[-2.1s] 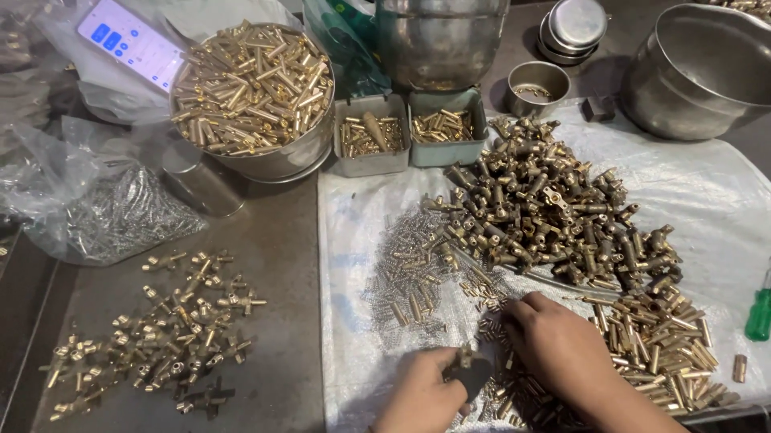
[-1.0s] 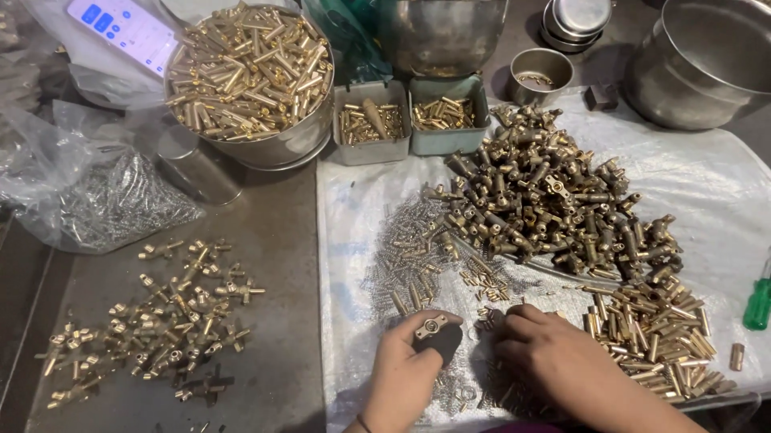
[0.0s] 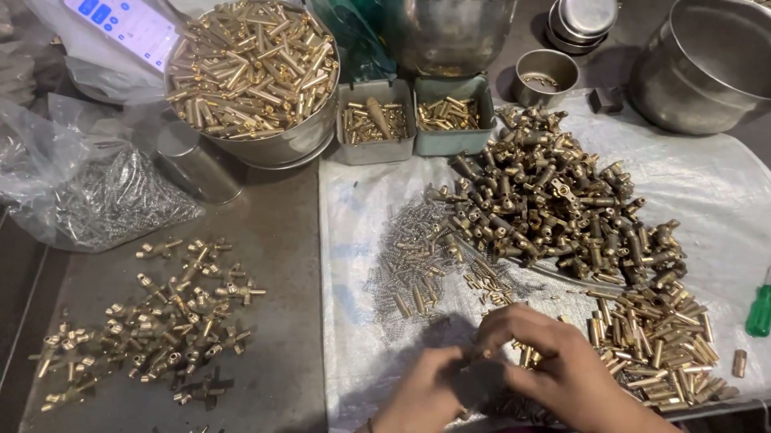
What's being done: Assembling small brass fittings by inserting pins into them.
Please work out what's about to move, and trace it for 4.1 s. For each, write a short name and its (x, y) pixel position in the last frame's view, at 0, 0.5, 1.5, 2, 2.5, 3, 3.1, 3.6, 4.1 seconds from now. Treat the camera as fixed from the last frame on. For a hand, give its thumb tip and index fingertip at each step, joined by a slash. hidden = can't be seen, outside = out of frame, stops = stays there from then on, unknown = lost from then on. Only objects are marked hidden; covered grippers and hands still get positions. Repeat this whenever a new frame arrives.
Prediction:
brass fitting: (467, 358) (436, 362) (447, 379) (448, 388) (448, 385) (449, 382) (446, 382) (446, 375) (453, 378)
brass fitting: hidden hidden hidden (534, 269) (448, 337) (466, 366) (468, 359) (464, 360) (476, 362)
brass cylindrical pin: hidden hidden hidden hidden hidden hidden hidden (579, 286) (489, 347)
left hand: (483, 382)/(482, 380) (444, 325)/(458, 346) (447, 338)/(463, 350) (467, 344)/(475, 361) (451, 359)/(457, 328) (478, 389)/(487, 366) (483, 388)/(492, 365) (477, 378)/(489, 358) (473, 387)/(485, 367)
right hand: (488, 365)/(486, 347) (472, 295)/(473, 282) (469, 363)/(470, 346) (535, 281)/(538, 265) (508, 361)/(487, 333) (493, 375)/(489, 361) (516, 350)/(511, 332) (581, 294)/(581, 273) (496, 341)/(496, 341)

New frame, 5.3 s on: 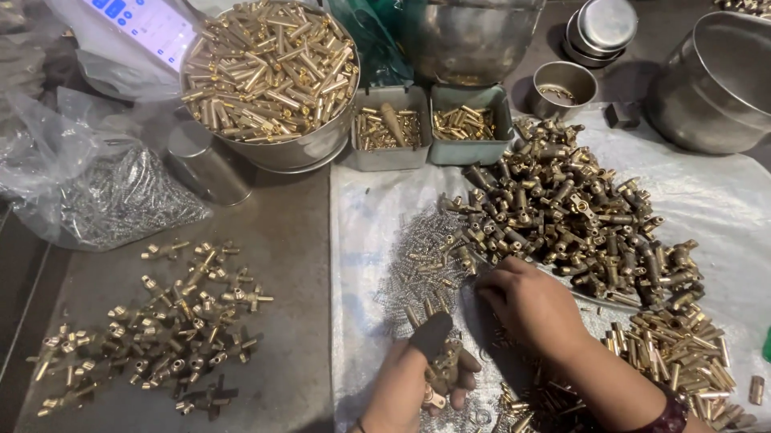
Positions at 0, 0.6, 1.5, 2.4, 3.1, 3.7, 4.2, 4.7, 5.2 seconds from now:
brass fitting: (434, 396) (436, 399) (437, 407) outside (444, 412) (426, 400) (431, 415) (441, 423) hidden
brass fitting: (447, 362) (445, 363) (446, 373) (479, 415) (454, 383) (437, 361) (435, 377) (448, 396) hidden
left hand: (448, 325)/(470, 366) (436, 323)/(459, 351) (436, 330)/(452, 353) (476, 357)/(516, 359) (446, 341)/(441, 353) (434, 321)/(456, 364) (429, 331)/(447, 360) (445, 345)/(457, 370) (417, 365)/(423, 345)
right hand: (486, 295)/(483, 280) (476, 374)/(474, 356) (470, 376)/(469, 362) (485, 389)/(467, 385) (466, 381)/(460, 359) (495, 302)/(486, 280) (472, 386)/(468, 370) (474, 399)/(475, 387) (514, 350)/(515, 336)

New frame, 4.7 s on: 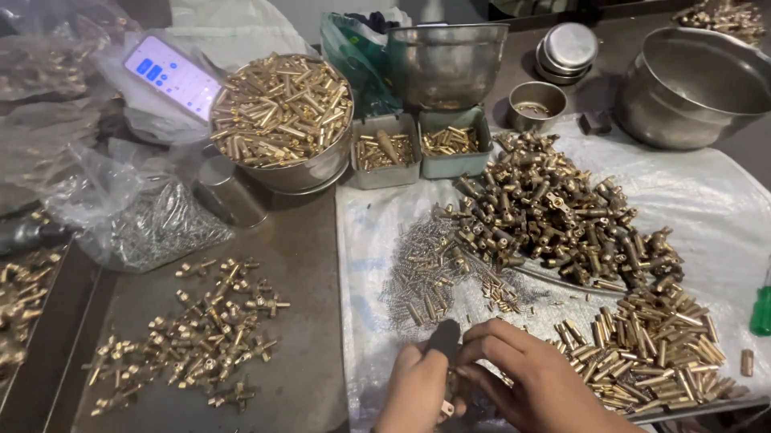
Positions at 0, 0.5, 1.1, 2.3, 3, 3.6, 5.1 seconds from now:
brass fitting: hidden hidden (544, 266) (455, 300) (477, 329) (480, 340) (493, 336)
left hand: (445, 335)/(459, 359) (425, 361)/(430, 344) (303, 358)/(296, 312) (465, 318)/(480, 277) (478, 360)/(489, 325) (480, 368)/(489, 344) (491, 361)/(503, 338)
right hand: (470, 374)/(469, 363) (506, 333)/(507, 320) (554, 291)/(554, 264) (546, 294)/(543, 281) (508, 333)/(502, 325) (500, 344)/(492, 332) (547, 314)/(546, 296)

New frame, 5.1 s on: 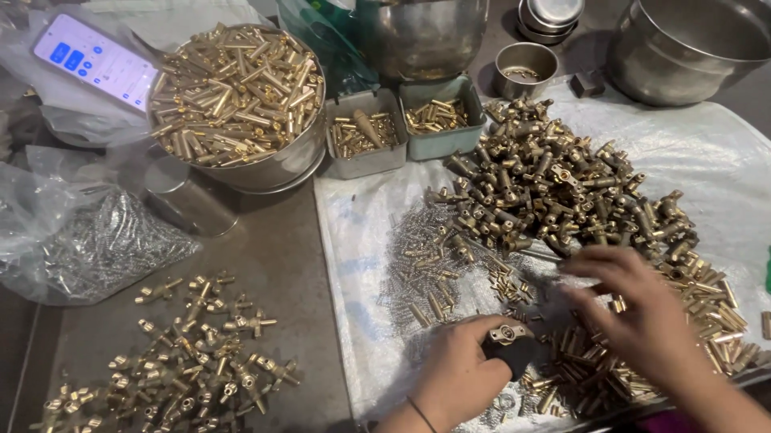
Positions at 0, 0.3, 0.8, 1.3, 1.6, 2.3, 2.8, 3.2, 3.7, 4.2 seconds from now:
brass fitting: (507, 333) (500, 325) (491, 317) (507, 340) (494, 335) (462, 324) (454, 315) (461, 331) (470, 349) hidden
brass cylindrical pin: hidden hidden (524, 310) (516, 327) hidden hidden hidden hidden hidden hidden
left hand: (508, 362)/(517, 334) (516, 341)/(517, 320) (501, 346)/(504, 306) (519, 360)/(525, 338) (519, 356)/(517, 364) (459, 295)/(480, 331) (440, 291)/(467, 321) (453, 295)/(470, 324) (466, 314)/(481, 334) (476, 332)/(495, 325)
right hand: (564, 305)/(561, 285) (604, 326)/(601, 299) (550, 324)/(537, 288) (533, 319)/(527, 308) (531, 336)/(527, 311) (507, 301)/(490, 277) (494, 333)/(483, 309) (492, 334)/(484, 314) (497, 351)/(498, 334) (567, 260)/(572, 241)

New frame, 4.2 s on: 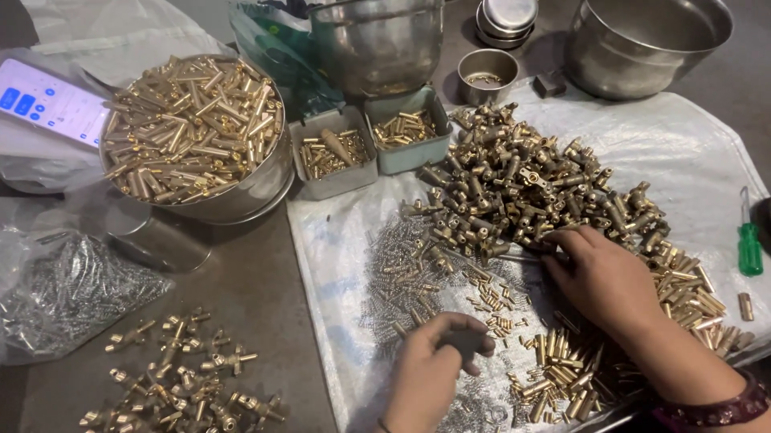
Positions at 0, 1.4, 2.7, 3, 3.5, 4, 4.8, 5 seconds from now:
brass fitting: (548, 247) (479, 357) (490, 359) (472, 373) (448, 338) (452, 341) (463, 372) (453, 334)
left hand: (464, 344)/(482, 335) (493, 380)/(492, 364) (498, 379)/(505, 357) (485, 340)/(494, 355) (434, 302)/(469, 339) (439, 314)/(458, 339) (471, 329)/(490, 346) (454, 314)/(471, 336)
right hand: (547, 261)/(550, 241) (479, 315)/(472, 292) (512, 342)/(502, 333) (502, 326)/(490, 306) (485, 316)/(483, 297) (488, 336)/(482, 313) (480, 359)/(473, 342) (526, 275)/(522, 260)

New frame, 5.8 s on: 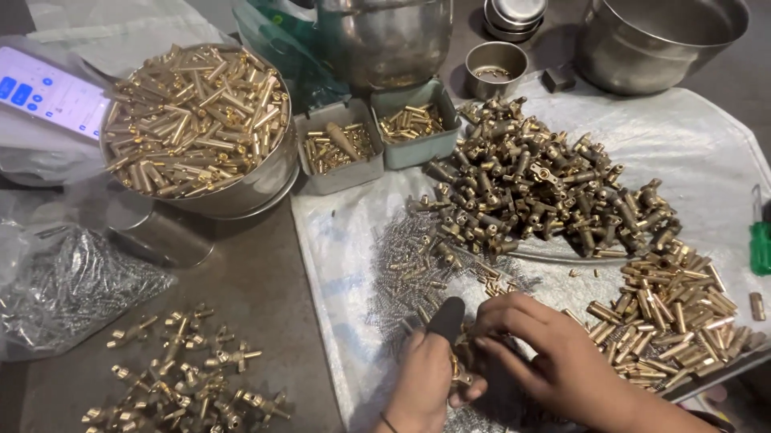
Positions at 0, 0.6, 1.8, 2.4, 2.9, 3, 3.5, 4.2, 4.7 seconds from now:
brass fitting: hidden (602, 231) (475, 327) (474, 333) (484, 333) (464, 324) (473, 334) (483, 332) (493, 347)
brass cylindrical pin: hidden hidden hidden hidden hidden hidden hidden (521, 309) (503, 338)
left hand: (448, 305)/(476, 340) (485, 332)/(495, 358) (486, 343)/(474, 317) (481, 358)/(488, 320) (491, 362)/(499, 331) (486, 346)/(494, 326) (490, 355)/(498, 327) (487, 358)/(497, 330) (508, 362)/(509, 343)
right hand: (490, 347)/(483, 326) (584, 239)/(596, 218) (518, 311)/(508, 284) (510, 334)/(498, 314) (528, 312)/(523, 299) (572, 278)/(577, 261) (579, 290)/(592, 271) (528, 319)/(516, 309) (513, 328)/(502, 319)

